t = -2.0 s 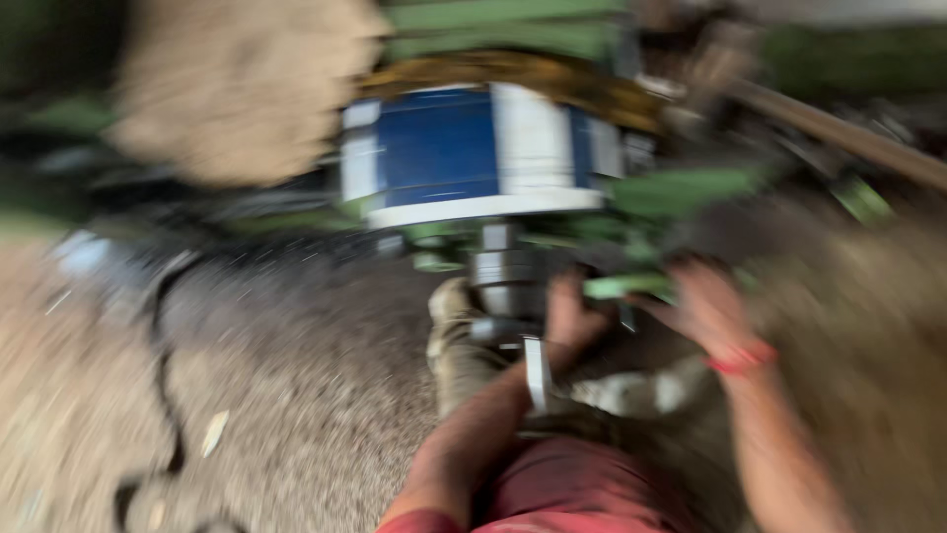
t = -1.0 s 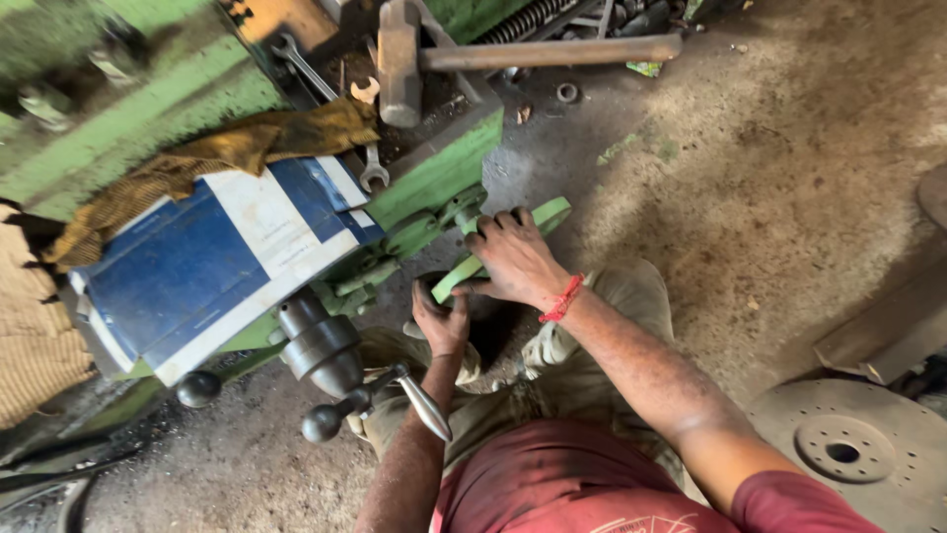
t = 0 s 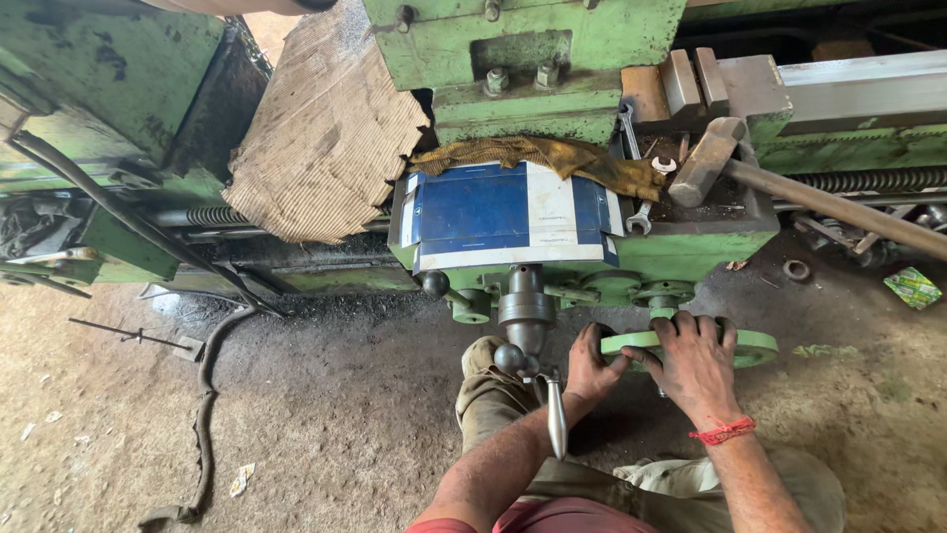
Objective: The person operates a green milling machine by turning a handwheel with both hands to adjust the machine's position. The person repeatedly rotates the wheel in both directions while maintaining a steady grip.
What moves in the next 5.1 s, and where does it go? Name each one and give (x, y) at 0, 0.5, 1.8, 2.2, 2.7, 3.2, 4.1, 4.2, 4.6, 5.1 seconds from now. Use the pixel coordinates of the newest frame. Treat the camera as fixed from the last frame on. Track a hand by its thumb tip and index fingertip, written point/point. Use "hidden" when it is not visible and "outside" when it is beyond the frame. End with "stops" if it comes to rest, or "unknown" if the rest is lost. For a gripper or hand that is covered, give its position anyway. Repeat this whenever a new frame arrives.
green handwheel: (688, 348) (688, 347) (686, 346) (686, 346) (684, 348) (683, 347) (681, 348) (680, 349) (675, 355) (670, 357)
left hand: (627, 352)/(608, 340) (626, 352)/(608, 340) (625, 351)/(606, 341) (624, 352)/(607, 341) (621, 354)/(605, 341) (620, 353)/(605, 339) (615, 354)/(605, 343) (612, 356)/(605, 344) (599, 362)/(593, 344) (590, 365)/(581, 338)
right hand: (627, 354)/(659, 323) (626, 355)/(657, 325) (619, 355)/(651, 326) (618, 354)/(650, 325) (616, 355)/(646, 327) (612, 354)/(643, 328) (609, 356)/(638, 331) (607, 359)/(637, 333) (604, 362)/(632, 337) (623, 360)/(629, 347)

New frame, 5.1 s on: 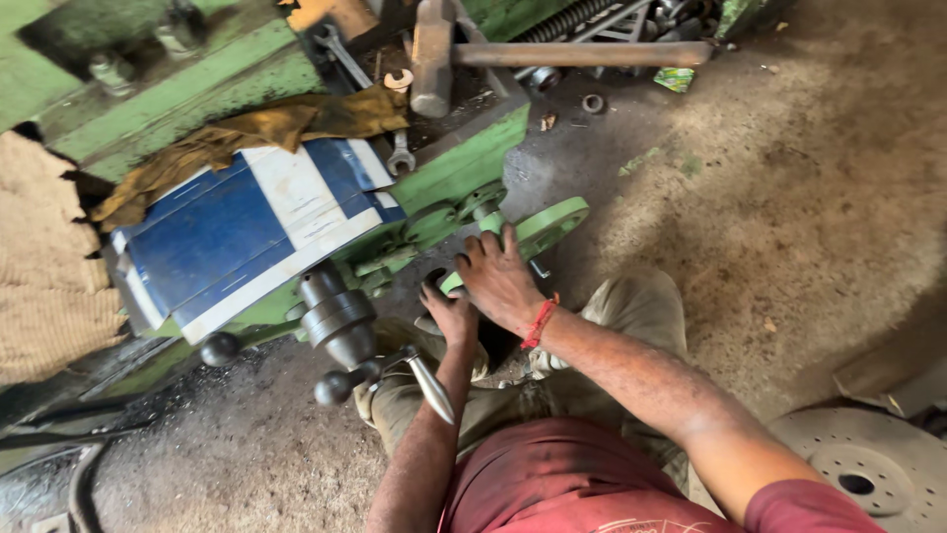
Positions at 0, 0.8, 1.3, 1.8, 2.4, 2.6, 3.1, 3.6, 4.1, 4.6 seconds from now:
left hand: (458, 291)/(438, 271) (471, 280)/(453, 276) (475, 279)/(459, 273) (474, 276)/(459, 270) (474, 273)/(458, 269) (478, 269)/(460, 265) (476, 272)/(459, 265) (474, 276)/(462, 272) (474, 279)/(464, 274) (474, 282)/(465, 279)
right hand: (473, 278)/(473, 263) (483, 285)/(504, 234) (480, 285)/(505, 236) (476, 286)/(500, 237) (477, 283)/(501, 239) (478, 280)/(500, 238) (475, 281)/(499, 239) (472, 287)/(492, 242) stops

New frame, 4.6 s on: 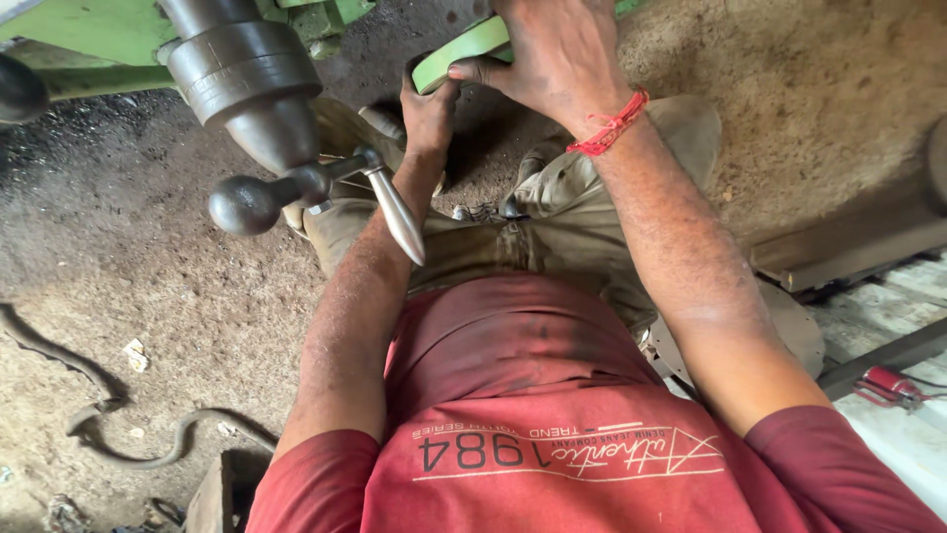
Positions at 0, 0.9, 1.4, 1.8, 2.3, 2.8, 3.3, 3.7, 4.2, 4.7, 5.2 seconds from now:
green handwheel: (530, 30) (546, 23) (554, 23) (541, 30) (515, 35) (514, 36) (529, 29) (562, 12) (570, 7) (567, 8) (551, 11)
left hand: (456, 71)/(441, 64) (463, 76)/(445, 54) (464, 70)/(447, 52) (440, 91)/(437, 78) (431, 74)/(432, 54) (433, 71)/(427, 50) (450, 64)/(427, 42) (471, 81)/(440, 42) (480, 59)/(457, 32) (480, 56)/(456, 30) (487, 45)/(459, 34)
right hand: (465, 75)/(501, 11) (465, 73)/(509, 5) (464, 70)/(509, 5) (458, 84)/(497, 6) (438, 96)/(469, 34) (431, 94)/(463, 30) (435, 76)/(457, 40) (465, 86)/(490, 30) (463, 73)/(497, 23) (457, 70)/(489, 14) (532, 42)/outside

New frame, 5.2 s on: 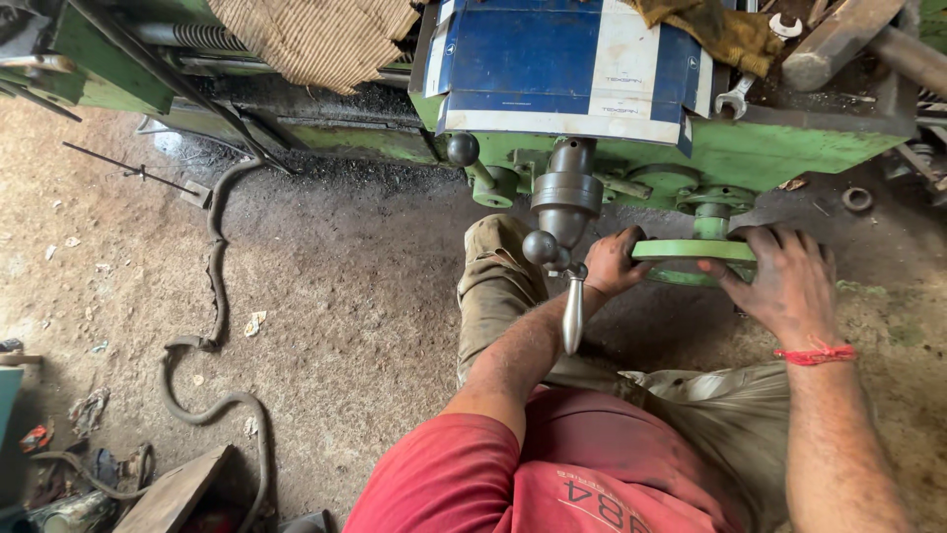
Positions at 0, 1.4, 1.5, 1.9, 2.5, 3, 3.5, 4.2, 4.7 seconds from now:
green handwheel: (722, 259) (718, 260) (726, 261) (727, 261) (735, 251) (732, 254) (696, 263) (704, 266) (720, 271)
left hand: (661, 258)/(643, 242) (648, 257)/(638, 244) (657, 259)/(648, 239) (655, 256)/(643, 241) (669, 252)/(657, 235) (665, 255)/(656, 236) (640, 257)/(622, 242) (636, 261)/(627, 239) (645, 261)/(644, 225)
right hand: (701, 269)/(740, 235) (666, 264)/(715, 234) (667, 263)/(715, 235) (671, 262)/(717, 234) (705, 253)/(750, 223) (734, 263)/(780, 228) (821, 436)/(845, 437) (768, 435)/(777, 436) (542, 339)/(543, 334)

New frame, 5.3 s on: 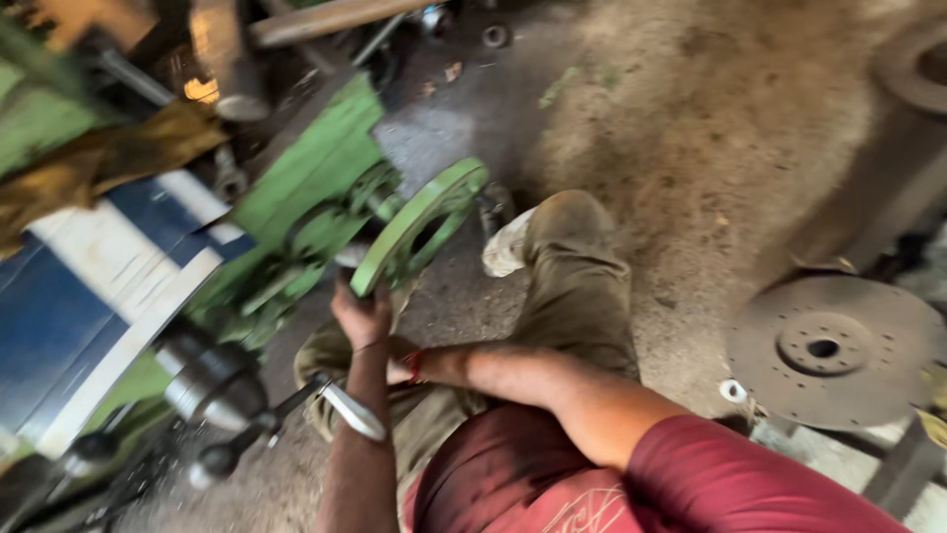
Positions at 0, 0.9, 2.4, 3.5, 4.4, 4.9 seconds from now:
green handwheel: (422, 230) (419, 231) (424, 201) (422, 220) stops
left hand: (379, 274)/(358, 262) (377, 276)/(361, 269) (400, 235)/(377, 234) (398, 256)/(375, 256) stops
right hand: (351, 389)/(351, 387) (397, 402)/(390, 379) (401, 237)/(397, 181) (406, 250)/(415, 190) stops

